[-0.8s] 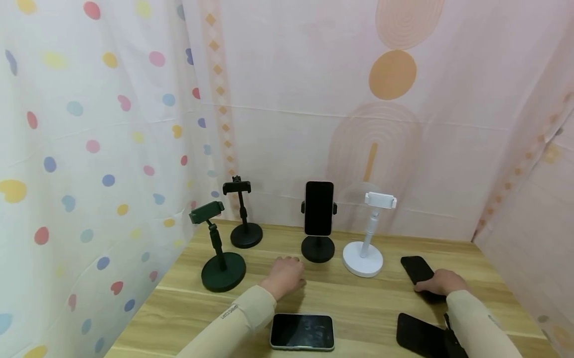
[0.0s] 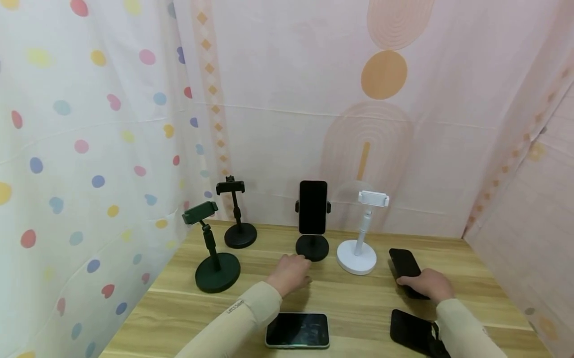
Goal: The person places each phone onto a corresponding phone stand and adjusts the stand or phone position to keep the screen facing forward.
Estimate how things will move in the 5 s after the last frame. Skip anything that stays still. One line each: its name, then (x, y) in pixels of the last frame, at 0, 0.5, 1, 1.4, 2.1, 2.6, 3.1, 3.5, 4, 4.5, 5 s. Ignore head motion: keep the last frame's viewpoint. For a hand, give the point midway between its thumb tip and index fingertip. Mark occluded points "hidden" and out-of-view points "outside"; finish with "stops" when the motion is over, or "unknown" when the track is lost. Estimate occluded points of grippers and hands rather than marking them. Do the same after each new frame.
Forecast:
black smartphone: (408, 272) (400, 268) (394, 259) (393, 251) (390, 232) (381, 217) (375, 207) (375, 204) (376, 202) stops
left hand: (295, 275) (304, 269) (323, 260) (337, 245) (349, 208) (344, 193) (351, 195) stops
right hand: (394, 281) (384, 282) (375, 272) (374, 262) (372, 240) (364, 227) (356, 218) (356, 213) stops

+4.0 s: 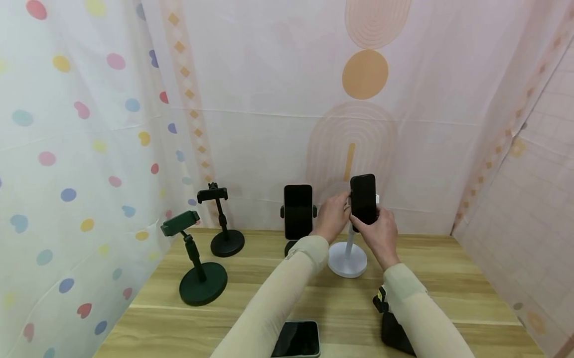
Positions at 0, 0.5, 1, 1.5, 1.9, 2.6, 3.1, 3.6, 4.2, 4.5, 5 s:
right hand: (346, 212) (345, 212) (346, 212) (349, 210) (351, 209) (358, 196) (357, 197) (357, 197) (356, 199) (356, 201) (355, 206)

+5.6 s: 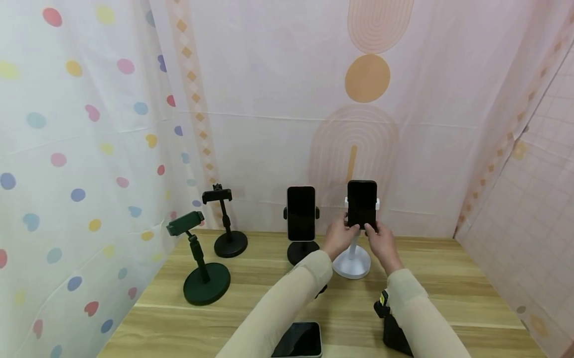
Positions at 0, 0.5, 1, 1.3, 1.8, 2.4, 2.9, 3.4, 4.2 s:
left hand: (339, 217) (338, 231) (335, 251) (330, 262) (306, 287) (274, 302) (247, 296) (219, 286) (192, 275)
right hand: (353, 222) (357, 238) (354, 250) (350, 262) (346, 286) (349, 310) (349, 312) stops

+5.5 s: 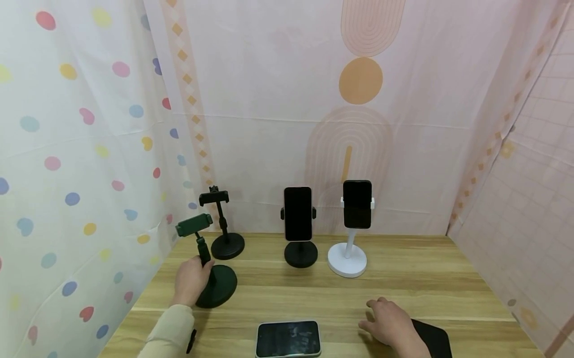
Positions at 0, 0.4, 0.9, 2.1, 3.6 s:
dark green phone stand: (206, 260) (221, 260) (247, 260) (305, 266) (331, 264)
left hand: (197, 265) (211, 263) (238, 262) (294, 266) (318, 268)

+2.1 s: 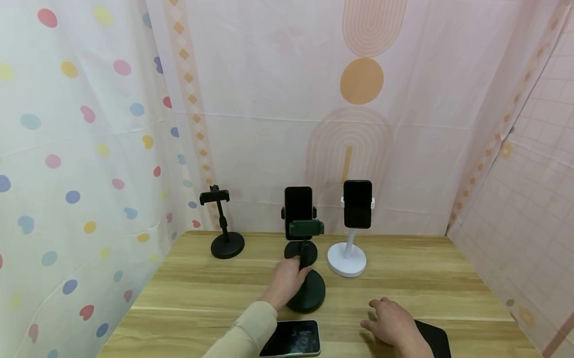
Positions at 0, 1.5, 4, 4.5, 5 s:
dark green phone stand: (305, 266) (331, 264) stops
black smartphone: (430, 340) (430, 340) (399, 322) (396, 320) (386, 300)
left hand: (294, 265) (318, 267) stops
right hand: (351, 313) (359, 314) (388, 331) (388, 334) (375, 311)

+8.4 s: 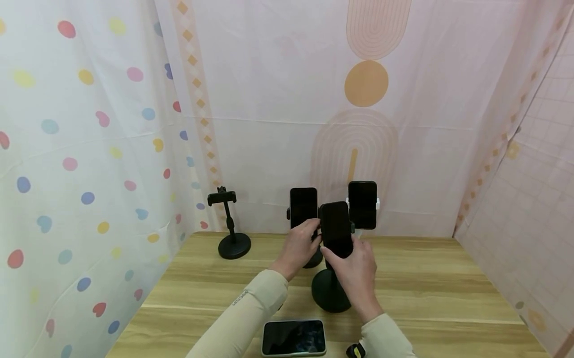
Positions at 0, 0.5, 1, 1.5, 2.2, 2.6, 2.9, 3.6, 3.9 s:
left hand: (309, 227) (310, 226) (314, 229) (313, 227) (316, 227) (315, 227) (314, 226) (313, 229) (314, 240)
right hand: (322, 241) (323, 238) (328, 238) (329, 238) (337, 223) (337, 224) (336, 224) (335, 229) (335, 235)

